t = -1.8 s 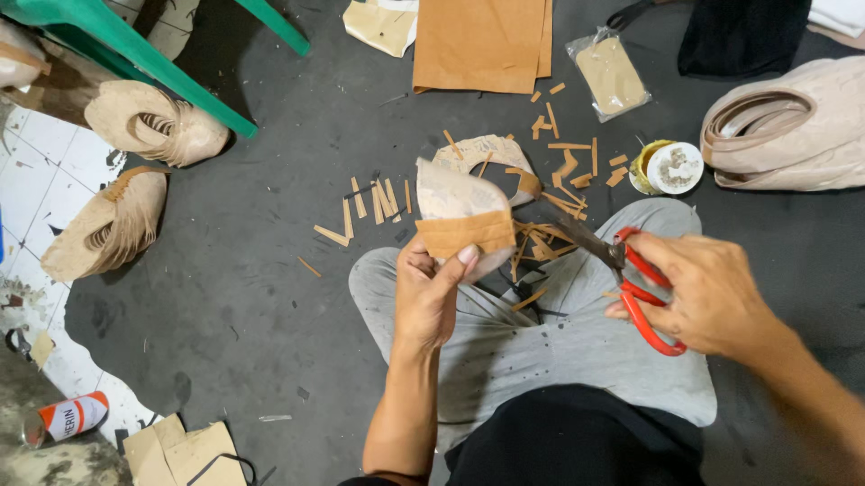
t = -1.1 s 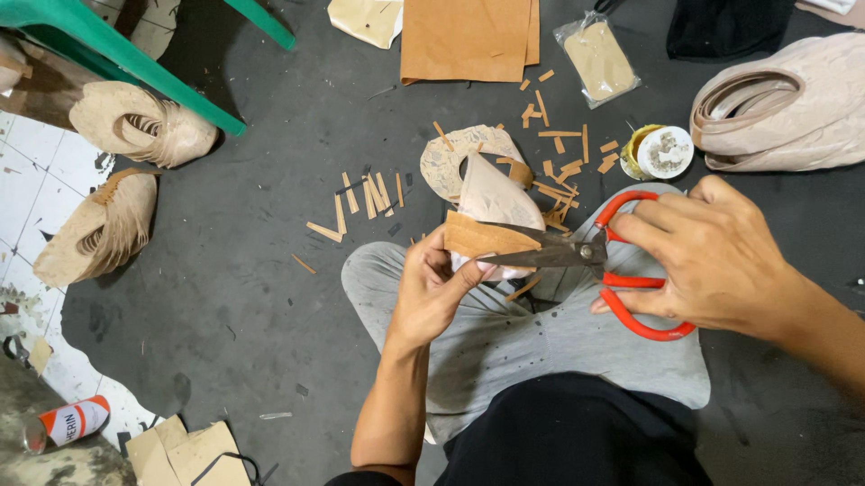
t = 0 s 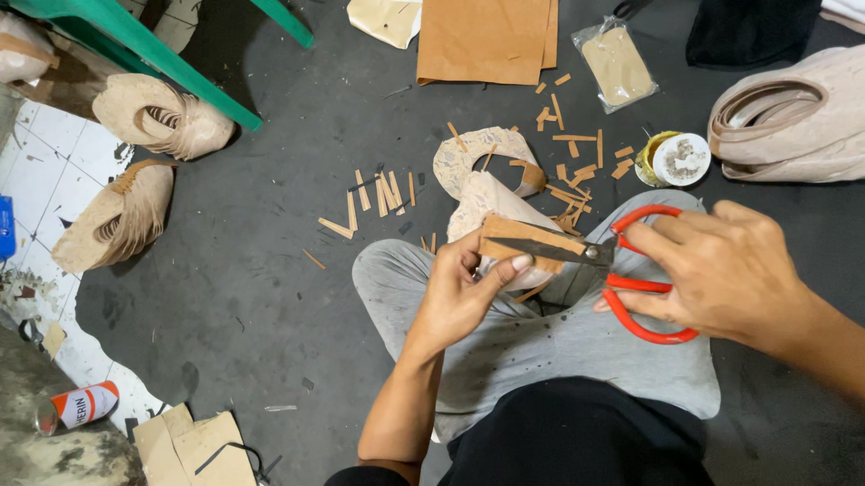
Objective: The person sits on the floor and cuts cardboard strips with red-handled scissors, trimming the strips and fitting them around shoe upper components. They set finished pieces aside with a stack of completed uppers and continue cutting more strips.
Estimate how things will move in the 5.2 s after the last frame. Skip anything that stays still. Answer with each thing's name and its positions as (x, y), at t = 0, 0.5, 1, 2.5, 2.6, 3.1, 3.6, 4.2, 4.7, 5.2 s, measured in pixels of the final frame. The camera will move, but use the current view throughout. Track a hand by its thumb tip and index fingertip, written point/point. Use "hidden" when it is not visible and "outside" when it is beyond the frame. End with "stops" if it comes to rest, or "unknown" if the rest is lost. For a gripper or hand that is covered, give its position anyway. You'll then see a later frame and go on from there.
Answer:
red-handled scissors: (601, 255) (603, 254) (642, 164) (615, 249) (616, 250) (619, 246) (606, 246) (641, 243) (692, 111) (748, 104)
beige shoe upper with tan strip: (503, 229) (504, 225) (542, 228) (509, 247) (508, 247) (510, 243) (533, 255) (556, 215) (837, 104) (864, 105)
left hand: (523, 262)/(528, 240) (528, 263)/(531, 240) (479, 233)/(469, 219) (499, 247)/(491, 228) (501, 247)/(491, 230) (494, 243)/(497, 234) (519, 254)/(526, 237) (514, 247)/(495, 205) (529, 178)/(514, 149) (518, 170)/(509, 163)
right hand: (609, 309)/(646, 244) (616, 311)/(646, 249) (599, 237)/(613, 211) (632, 301)/(647, 228) (637, 304)/(656, 237) (634, 308)/(655, 232) (623, 306)/(648, 239) (613, 248)/(628, 226) (709, 108)/(723, 84) (732, 121)/(773, 100)

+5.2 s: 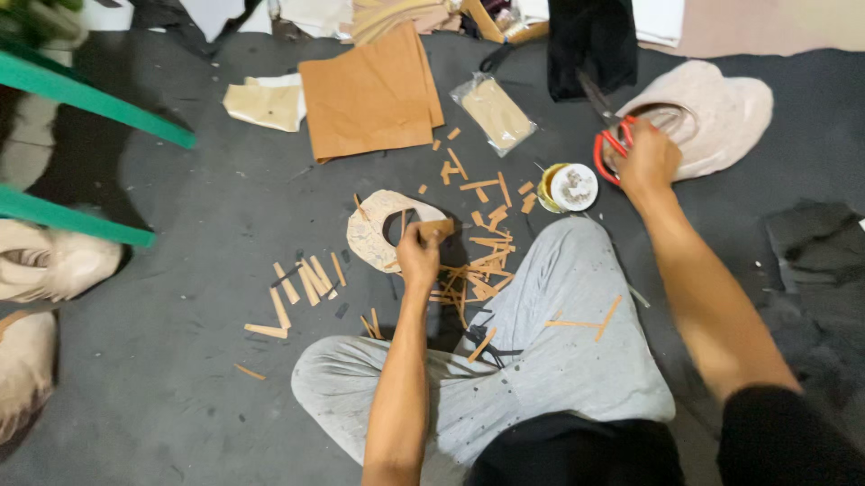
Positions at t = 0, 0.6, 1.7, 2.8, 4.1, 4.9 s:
red-handled scissors: (612, 127) (551, 287) (570, 288) (560, 302) (536, 271) (550, 294)
beige shoe upper with tan strip: (696, 115) (677, 159) stops
beige shoe upper with tan strip: (395, 229) (418, 281) (419, 292) (445, 313) (514, 351) (447, 315)
left hand: (439, 224)/(428, 218) (420, 296)/(407, 268) (435, 330)/(417, 294) (458, 339)/(452, 308) (508, 346)/(500, 326) (443, 337)/(429, 318)
right hand: (604, 143)/(629, 120) (552, 334)/(571, 279) (571, 345)/(586, 282) (588, 348)/(602, 286) (536, 301)/(525, 271) (571, 328)/(571, 263)

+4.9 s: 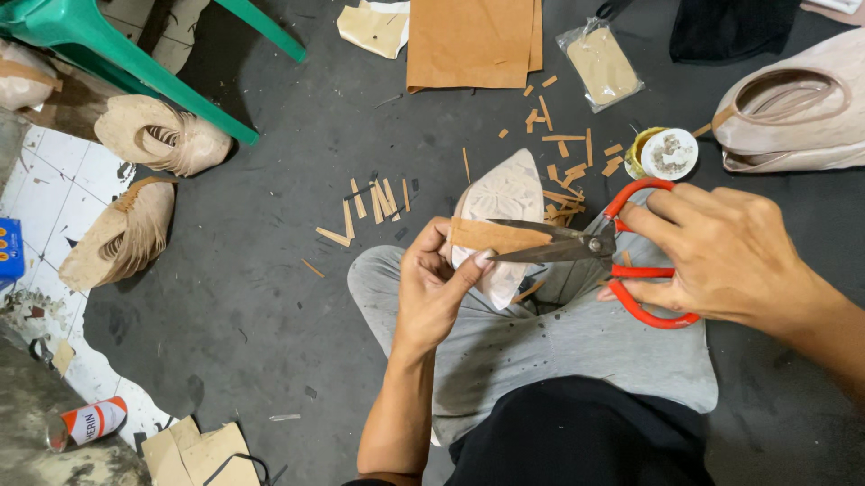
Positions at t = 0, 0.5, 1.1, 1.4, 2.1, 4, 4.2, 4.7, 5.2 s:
red-handled scissors: (605, 247) (606, 251) (596, 250) (631, 227) (696, 94) (706, 169) (681, 163) (470, 192) (314, 153)
beige shoe upper with tan strip: (497, 229) (496, 228) (512, 237) (515, 227) (817, 56) (777, 110) stops
left hand: (489, 256)/(480, 238) (486, 252)/(481, 235) (505, 258)/(506, 241) (496, 253)/(504, 234) (445, 246)/(446, 227) outside outside (266, 305)/(257, 294) (261, 257)/(219, 251)
right hand: (619, 285)/(638, 219) (625, 306)/(647, 239) (615, 303)/(632, 237) (624, 262)/(642, 216) (701, 124)/(725, 83) (658, 162)/(679, 160) (621, 172)/(632, 182) (450, 198)/(459, 188) (294, 162)/(302, 161)

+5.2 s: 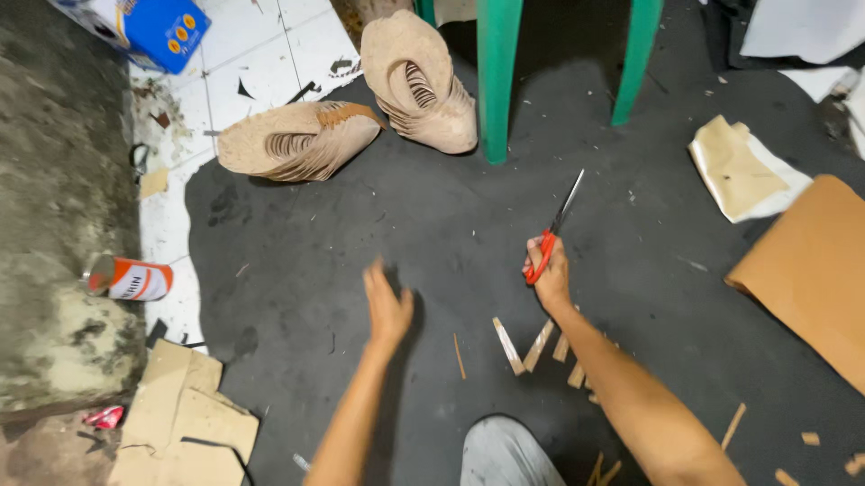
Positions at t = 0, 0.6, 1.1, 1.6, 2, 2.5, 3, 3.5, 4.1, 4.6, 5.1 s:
red-handled scissors: (551, 238) (556, 243) (608, 345) outside outside outside outside outside outside outside outside
stack of beige shoe uppers with tan strips: (297, 140) (313, 161) (369, 423) (395, 447) (409, 478) stops
beige shoe upper with tan strip: hidden hidden hidden hidden (354, 417) outside outside outside outside outside outside
left hand: (406, 281)/(376, 245) (375, 157)/(341, 137) outside/(394, 463) (459, 441)/(453, 418) (387, 413)/(375, 399) outside outside outside outside outside outside
right hand: (525, 229)/(530, 231) (533, 239)/(534, 245) (584, 362)/(584, 377) outside outside outside outside outside outside outside outside

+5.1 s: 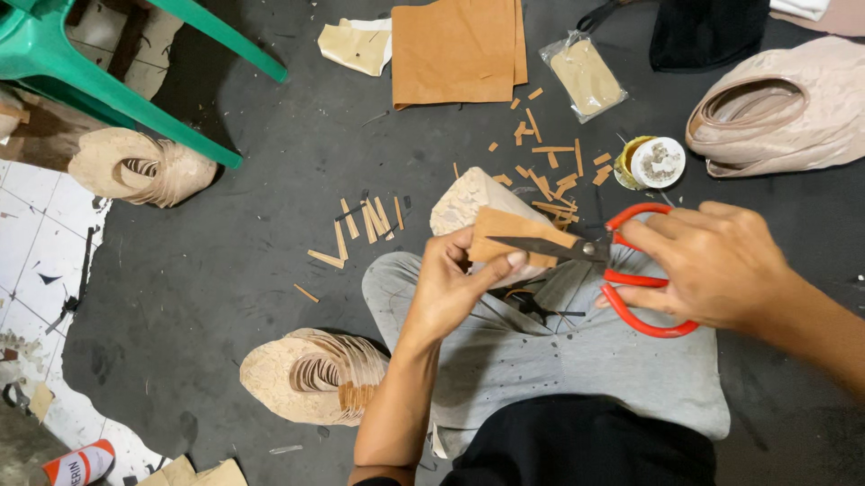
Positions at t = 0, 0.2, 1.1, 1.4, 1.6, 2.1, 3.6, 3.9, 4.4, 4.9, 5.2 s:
red-handled scissors: (599, 251) (594, 251) (589, 207) (606, 209) (631, 223) (615, 235) (600, 248) (602, 245) (609, 232) (605, 242) (630, 234)
beige shoe upper with tan strip: (492, 225) (502, 226) (539, 280) (532, 286) (489, 248) (500, 240) (517, 237) (518, 237) (509, 228) (484, 212) (500, 198)
left hand: (518, 259)/(521, 236) (526, 266)/(529, 244) (501, 256)/(470, 204) (531, 275)/(533, 265) (481, 236)/(480, 225) (485, 240)/(479, 224) (508, 248)/(505, 230) (509, 248)/(506, 229) (504, 245)/(495, 221) (476, 243)/(469, 200) (502, 218)/(493, 208)
right hand: (612, 303)/(632, 236) (602, 303)/(618, 230) (582, 266)/(579, 243) (588, 248)/(606, 217) (621, 265)/(642, 211) (627, 279)/(646, 206) (612, 301)/(636, 236) (623, 294)/(636, 233) (620, 275)/(643, 226) (590, 288)/(626, 234) (612, 265)/(639, 248)

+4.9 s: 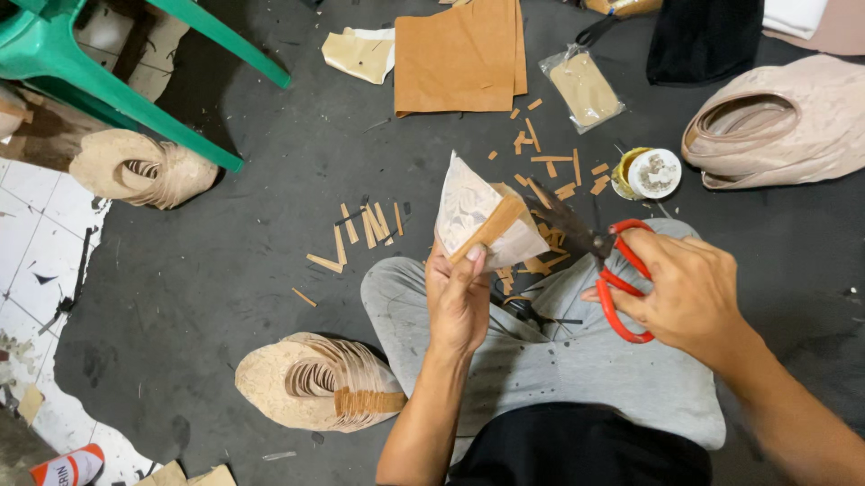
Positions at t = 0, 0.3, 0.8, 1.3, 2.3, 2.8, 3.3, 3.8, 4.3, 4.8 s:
red-handled scissors: (603, 250) (627, 243) (642, 279) (599, 266) (582, 275) (588, 269) (583, 270) (590, 273) (620, 266) (606, 276)
beige shoe upper with tan strip: (484, 219) (499, 206) (498, 144) stops
beige shoe upper with tan strip: hidden hidden hidden (299, 379) (459, 242) (478, 238) (478, 236) (465, 241) (497, 242) (496, 245)
left hand: (476, 249)/(469, 207) (501, 225)/(492, 215) (459, 231)/(444, 202) (332, 350)/(321, 352) (453, 273)/(426, 231) (502, 259)/(468, 224) (504, 262)/(467, 228) (494, 263)/(458, 229) (495, 284)/(487, 237) (505, 281)/(504, 247)
right hand: (588, 295)/(623, 242) (609, 273)/(636, 256) (626, 295)/(628, 302) (589, 285)/(594, 289) (578, 317)/(593, 266) (572, 315)/(610, 265) (563, 313)/(612, 270) (586, 308)/(613, 275) (617, 321)/(644, 250) (616, 324)/(646, 269)

